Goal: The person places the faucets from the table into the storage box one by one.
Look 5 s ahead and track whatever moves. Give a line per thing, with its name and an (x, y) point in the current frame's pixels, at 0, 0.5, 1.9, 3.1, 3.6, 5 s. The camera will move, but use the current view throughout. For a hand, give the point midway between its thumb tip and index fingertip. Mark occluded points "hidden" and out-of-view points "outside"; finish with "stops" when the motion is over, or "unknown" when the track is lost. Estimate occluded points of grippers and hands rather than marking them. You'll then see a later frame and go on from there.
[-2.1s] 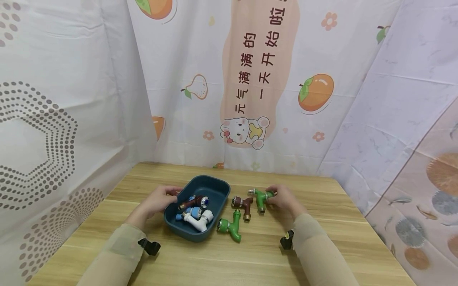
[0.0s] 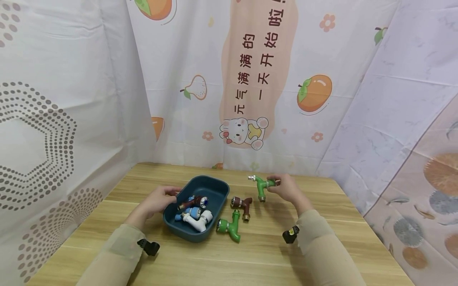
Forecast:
green faucet with metal nozzle: (261, 185) (257, 184) (237, 183) (221, 187) (213, 189) (198, 199)
right hand: (267, 185) (262, 184) (242, 183) (225, 186) (216, 188) (202, 198)

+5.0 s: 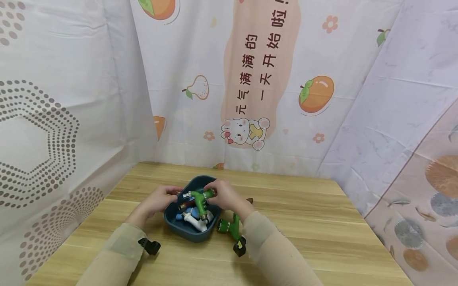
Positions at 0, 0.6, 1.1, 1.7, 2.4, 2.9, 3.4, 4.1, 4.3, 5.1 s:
right hand: (203, 198) (201, 197) (202, 196) (205, 194) (215, 188) (223, 185) (231, 182) (238, 186) (240, 188) (244, 199)

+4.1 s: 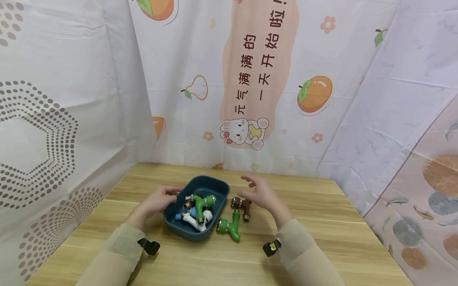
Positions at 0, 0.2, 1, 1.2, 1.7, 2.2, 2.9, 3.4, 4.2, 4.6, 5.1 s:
brown faucet: (243, 204) (243, 204) (243, 204) (243, 204) (243, 204) (243, 203) (244, 203) (245, 202) (247, 196) (248, 190) (252, 183)
right hand: (237, 186) (239, 188) (243, 199) (242, 202) (241, 207) (242, 212) (248, 215) (250, 216) (251, 212) (253, 205) (257, 197)

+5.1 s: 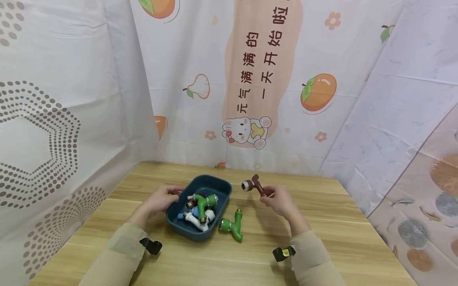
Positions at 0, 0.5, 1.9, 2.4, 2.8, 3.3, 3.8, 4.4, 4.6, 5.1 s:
brown faucet: (255, 184) (255, 183) (243, 178) (237, 173) (231, 169) (226, 166) (221, 167) (216, 174) (215, 176) (209, 180)
right hand: (260, 197) (261, 194) (249, 190) (243, 185) (237, 179) (232, 177) (228, 177) (223, 182) (221, 184) (216, 188)

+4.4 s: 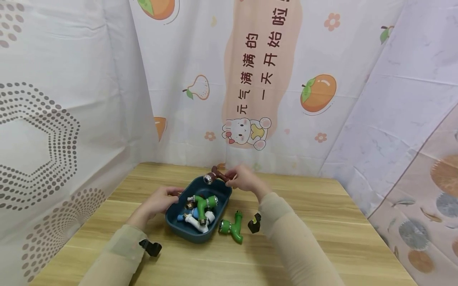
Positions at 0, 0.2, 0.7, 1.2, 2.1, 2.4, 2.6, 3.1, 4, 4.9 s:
brown faucet: (216, 176) (214, 177) (209, 182) (206, 185) (206, 193) stops
right hand: (223, 183) (221, 185) (216, 189) (213, 191) (214, 188) (215, 187) (215, 186) (218, 184) (226, 182) (235, 187)

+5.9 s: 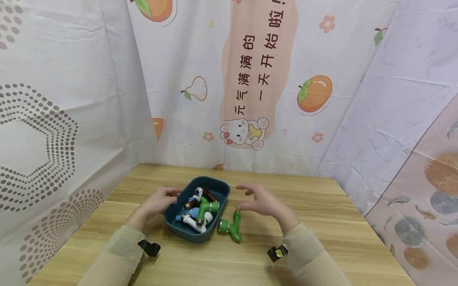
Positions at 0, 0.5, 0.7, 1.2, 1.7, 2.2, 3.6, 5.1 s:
green faucet with wide knob: (232, 228) (232, 228) (232, 228) (232, 228) (232, 228) (232, 228) (232, 227) (236, 218)
right hand: (234, 199) (232, 208) (231, 211) (228, 219) (225, 224) (224, 229) (225, 229) (230, 220)

